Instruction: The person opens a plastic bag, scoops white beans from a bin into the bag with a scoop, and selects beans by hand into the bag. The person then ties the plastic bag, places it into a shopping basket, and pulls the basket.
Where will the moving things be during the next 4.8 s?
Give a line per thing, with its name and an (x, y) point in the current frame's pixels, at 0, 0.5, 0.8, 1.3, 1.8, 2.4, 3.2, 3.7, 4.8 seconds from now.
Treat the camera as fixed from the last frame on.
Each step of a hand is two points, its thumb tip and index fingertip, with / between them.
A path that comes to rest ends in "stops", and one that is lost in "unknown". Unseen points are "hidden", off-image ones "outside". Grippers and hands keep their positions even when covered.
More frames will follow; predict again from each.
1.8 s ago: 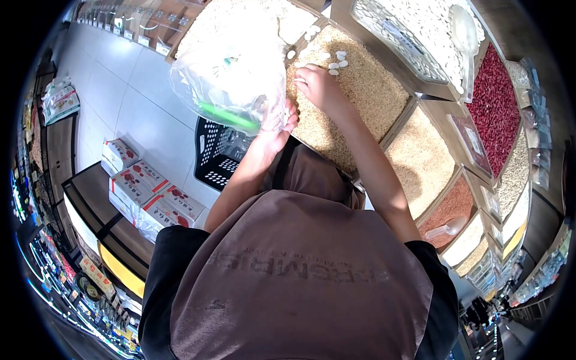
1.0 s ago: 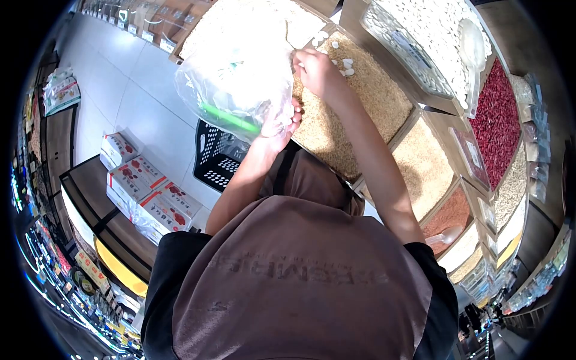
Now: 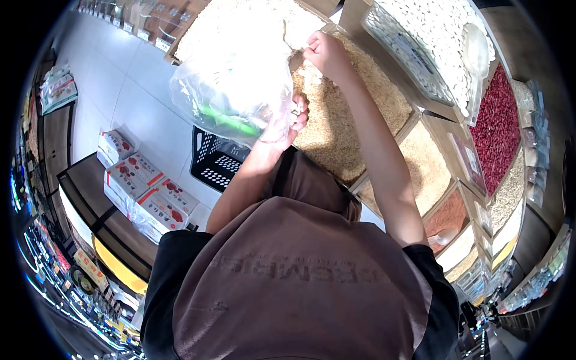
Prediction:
handful of white beans: (294, 112) (296, 111) (297, 109) (298, 107) (302, 116) (313, 148) hidden hidden hidden
left hand: (291, 92)/(298, 104) (295, 85)/(294, 101) (287, 92)/(290, 106) (292, 88)/(299, 99) (295, 90)/(308, 93) (323, 127)/(319, 146) (259, 84)/(246, 75) (228, 112)/(223, 124) (312, 78)/(312, 72)
right hand: (305, 51)/(309, 45) (303, 41)/(308, 35) (300, 35)/(299, 28) (314, 53)/(317, 52) (302, 108)/(300, 104) (312, 33)/(319, 30) (320, 35)/(326, 34) (242, 70)/(242, 64) (338, 82)/(339, 75)

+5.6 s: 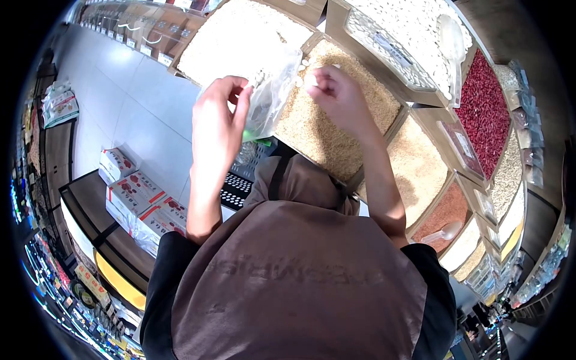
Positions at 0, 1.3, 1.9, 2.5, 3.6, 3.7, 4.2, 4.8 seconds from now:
left hand: (249, 89)/(243, 85) (303, 80)/(302, 79) (304, 77)/(304, 75) (292, 111)/(303, 114) (297, 98)/(295, 101) (293, 92)/(297, 97) (301, 97)/(297, 94) (302, 98)/(299, 98)
right hand: (309, 88)/(311, 80) (334, 69)/(335, 66) (334, 64)/(337, 65) (322, 96)/(325, 96) (311, 86)/(315, 83) (312, 87)/(315, 83) (314, 84)/(318, 80) (303, 82)/(304, 73)

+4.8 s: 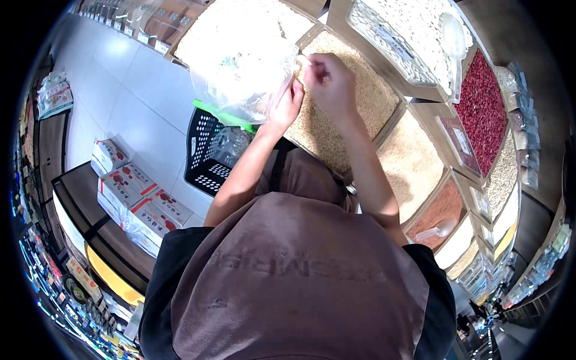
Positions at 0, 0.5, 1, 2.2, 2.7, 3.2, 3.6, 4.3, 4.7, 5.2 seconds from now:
small handful of white beans: hidden hidden hidden hidden hidden (315, 48) (315, 48) (315, 48) (315, 48) (318, 59)
left hand: (301, 87)/(298, 87) (294, 107)/(294, 97) (299, 102)/(296, 98) (323, 124)/(321, 117) (283, 60)/(288, 50) (283, 61)/(286, 53) (271, 77)/(267, 70) (326, 63)/(313, 44) (318, 64)/(309, 44) (306, 59)/(309, 51)
right hand: (305, 68)/(306, 59) (325, 57)/(324, 55) (293, 55)/(296, 58) (294, 51)/(292, 44) (336, 71)/(336, 68) (329, 54)/(330, 53) (315, 58)/(316, 52) (322, 40)/(311, 28) (326, 40)/(320, 30) (323, 42)/(322, 38)

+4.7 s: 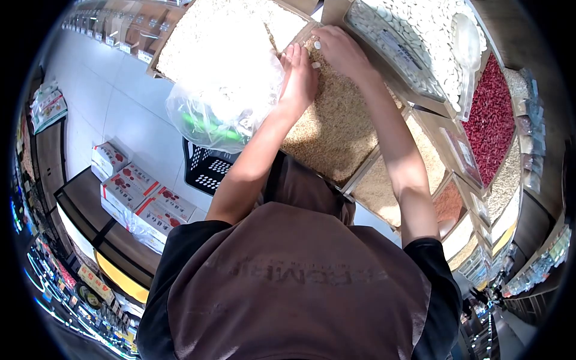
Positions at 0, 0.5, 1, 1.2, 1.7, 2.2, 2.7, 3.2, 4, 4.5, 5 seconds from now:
clear plastic bag with white beans: (225, 97) (225, 97) (225, 97) (225, 97) (225, 97) (225, 97) (225, 97) (225, 97) (225, 97) (225, 97) (210, 76)
small handful of white beans: (315, 56) (315, 70) (315, 83) (315, 89) (308, 90) (301, 91) (301, 95) (302, 99) hidden hidden hidden
left hand: (312, 71)/(302, 48) (298, 66)/(302, 56) (313, 72)/(314, 66) (300, 69)/(315, 70) (289, 75)/(299, 86) (296, 71)/(309, 78) (293, 76)/(298, 87) (301, 82)/(305, 89) (293, 112)/(298, 132) (190, 127)/(174, 104) (137, 68)/(131, 80)
right hand: (321, 43)/(313, 31) (318, 45)/(316, 40) (323, 45)/(322, 40) (317, 58)/(316, 53) (306, 56)/(308, 52) (314, 66)/(316, 64) (313, 68)/(317, 65) (321, 68)/(325, 70) (323, 132)/(324, 123) (307, 144)/(312, 131) (266, 31)/(269, 38)

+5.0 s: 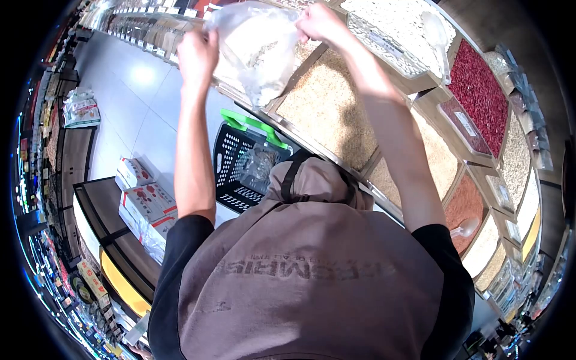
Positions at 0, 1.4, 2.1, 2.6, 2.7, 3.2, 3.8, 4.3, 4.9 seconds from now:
clear plastic bag with white beans: (257, 52) (201, 177) (214, 159) (215, 168) (219, 169) (225, 175) (242, 170) (240, 178) (260, 169)
left hand: (218, 28)/(207, 39) (168, 159)/(177, 177) (179, 144)/(188, 161) (183, 150)/(196, 164) (183, 150)/(199, 162) (187, 138)/(200, 153) (177, 161)/(190, 166) (179, 173)/(190, 193) (203, 161)/(213, 168)
right hand: (295, 23)/(297, 29) (294, 67)/(296, 61) (299, 61)/(301, 60) (293, 63)/(295, 63) (292, 61)/(295, 64) (216, 176)/(216, 175) (305, 90)/(302, 83) (305, 86)/(303, 69) (302, 90)/(299, 78)

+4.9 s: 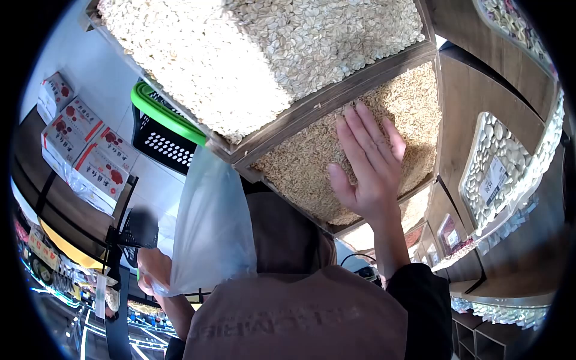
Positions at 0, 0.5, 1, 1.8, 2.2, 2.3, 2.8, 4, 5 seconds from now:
clear plastic bag with white beans: (211, 229) (222, 216) (228, 213) (221, 209) (225, 210) (225, 210) (224, 210) (215, 218) (224, 222)
left hand: (136, 268)/(155, 275) (156, 262)/(175, 278) (161, 253)/(181, 262) (155, 245)/(179, 256) (156, 244)/(179, 256) (157, 245)/(180, 256) (157, 245)/(180, 256) (159, 260)/(168, 258) (169, 252)/(174, 253)
right hand: (327, 158)/(335, 116) (331, 137)/(342, 97) (339, 96)/(341, 80) (330, 95)/(330, 79) (317, 98)/(324, 81) (315, 97)/(323, 79) (339, 100)/(344, 99) (263, 177)/(249, 158) (275, 193)/(273, 167)

